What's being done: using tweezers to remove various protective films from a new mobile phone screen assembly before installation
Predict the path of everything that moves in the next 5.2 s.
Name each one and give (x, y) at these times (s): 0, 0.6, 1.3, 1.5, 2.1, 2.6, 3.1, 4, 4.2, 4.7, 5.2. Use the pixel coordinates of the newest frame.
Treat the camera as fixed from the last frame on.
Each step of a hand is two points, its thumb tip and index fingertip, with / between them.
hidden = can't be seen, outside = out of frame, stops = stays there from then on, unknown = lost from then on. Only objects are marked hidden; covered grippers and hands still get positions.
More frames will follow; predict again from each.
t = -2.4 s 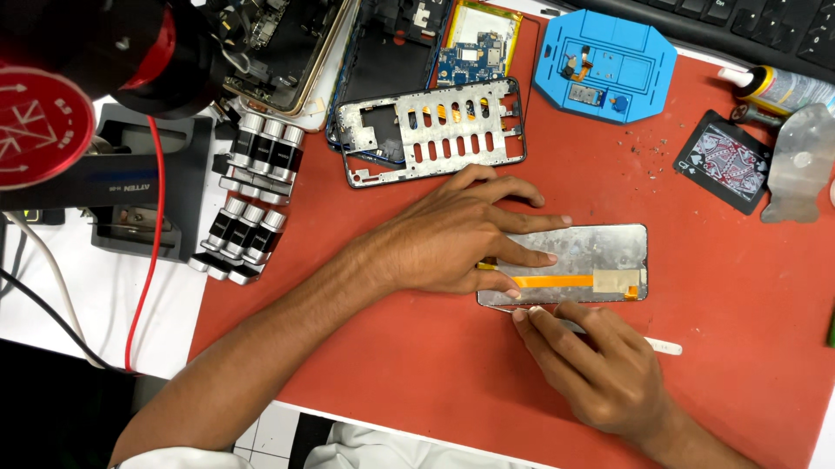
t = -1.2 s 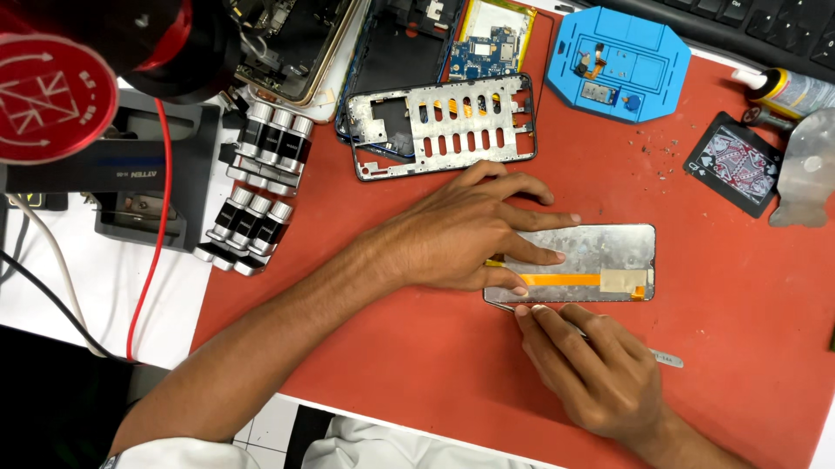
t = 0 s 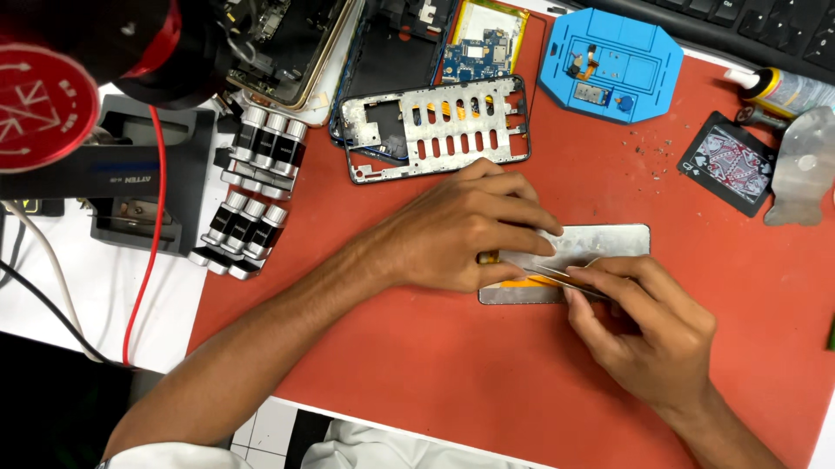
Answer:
silver-backed phone screen assembly with orange flex cable: (565, 263) (583, 260) (575, 264) (575, 264) (565, 264) stops
metal tweezers: (600, 294) (630, 286) (747, 245) (690, 277) (619, 315) (607, 316) (585, 319) stops
left hand: (533, 265)/(541, 257) (570, 256)/(570, 253) (590, 176)/(659, 176) (604, 202)/(607, 194) (525, 294)/(546, 255) (535, 290)/(548, 255) (522, 292)/(544, 257) stops
right hand: (573, 286)/(575, 273) (612, 279)/(608, 263) (733, 219)/(725, 209) (659, 261)/(660, 247) (568, 312)/(569, 308) (558, 312)/(550, 305) (536, 314)/(529, 308) (530, 309)/(539, 319) (528, 315)/(529, 315) (524, 309)/(535, 321) (526, 307)/(537, 318)

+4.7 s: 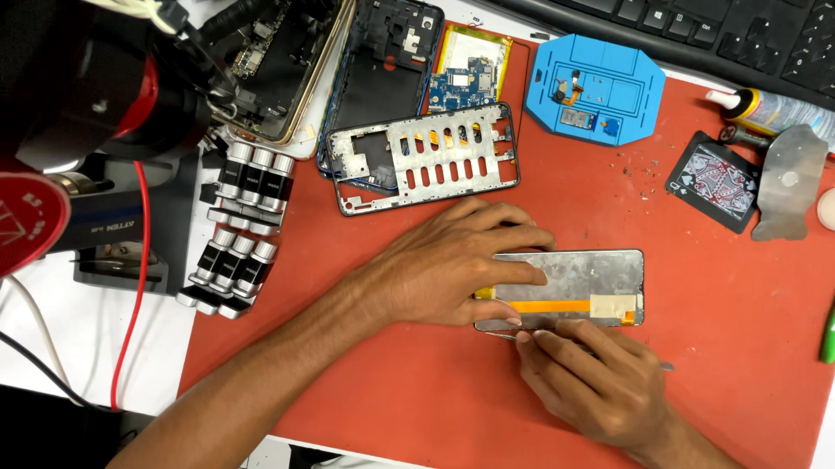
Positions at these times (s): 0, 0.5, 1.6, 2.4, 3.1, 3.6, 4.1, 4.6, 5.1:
silver-backed phone screen assembly with orange flex cable: (557, 290) (558, 290) (558, 289) (579, 290) (581, 287) (568, 288) (553, 278) stops
metal tweezers: (579, 350) (583, 348) (581, 352) (561, 393) (659, 326) (705, 316) (686, 322) (675, 332) (674, 328)
left hand: (517, 322)/(536, 284) (518, 322)/(537, 283) (518, 322)/(539, 284) (526, 286)/(545, 284) (568, 316)/(559, 327) (565, 330)/(573, 262) (524, 321)/(557, 244) stops
right hand: (520, 338)/(531, 350) (522, 336)/(533, 348) (523, 336)/(533, 353) (520, 411)/(510, 393) (610, 336)/(602, 317) (654, 318)/(652, 297) (625, 327)/(640, 334) (626, 320)/(642, 332) (622, 322)/(632, 330)

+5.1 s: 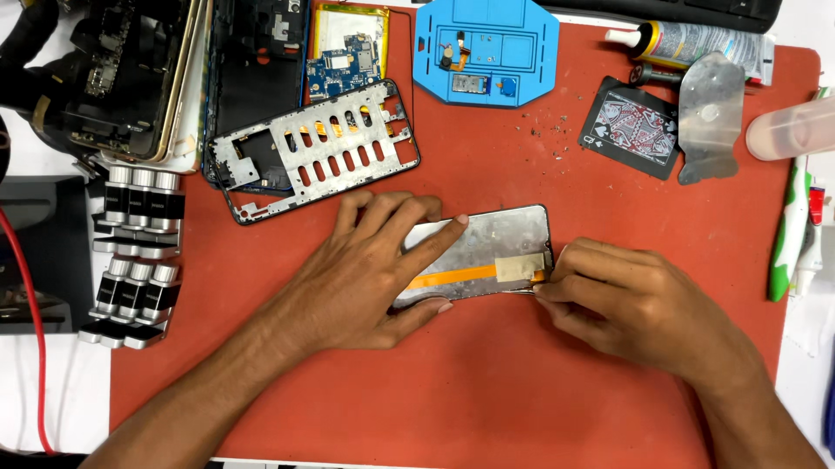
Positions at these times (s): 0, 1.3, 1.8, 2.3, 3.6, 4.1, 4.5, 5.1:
metal tweezers: (594, 292) (589, 293) (581, 312) (625, 249) (638, 279) (623, 293) (640, 275) (641, 266)
left hand: (449, 302)/(461, 223) (453, 305)/(459, 225) (455, 304)/(461, 223) (461, 307)/(456, 222) (462, 302)/(439, 248) (465, 305)/(439, 246) (460, 302)/(455, 239) (463, 299)/(473, 252)
right hand: (544, 293)/(554, 300) (533, 299)/(546, 298) (529, 318)/(539, 315) (581, 247)/(591, 235) (584, 289)/(579, 284) (560, 295)/(560, 295) (589, 277)/(579, 267) (556, 275)/(571, 211)

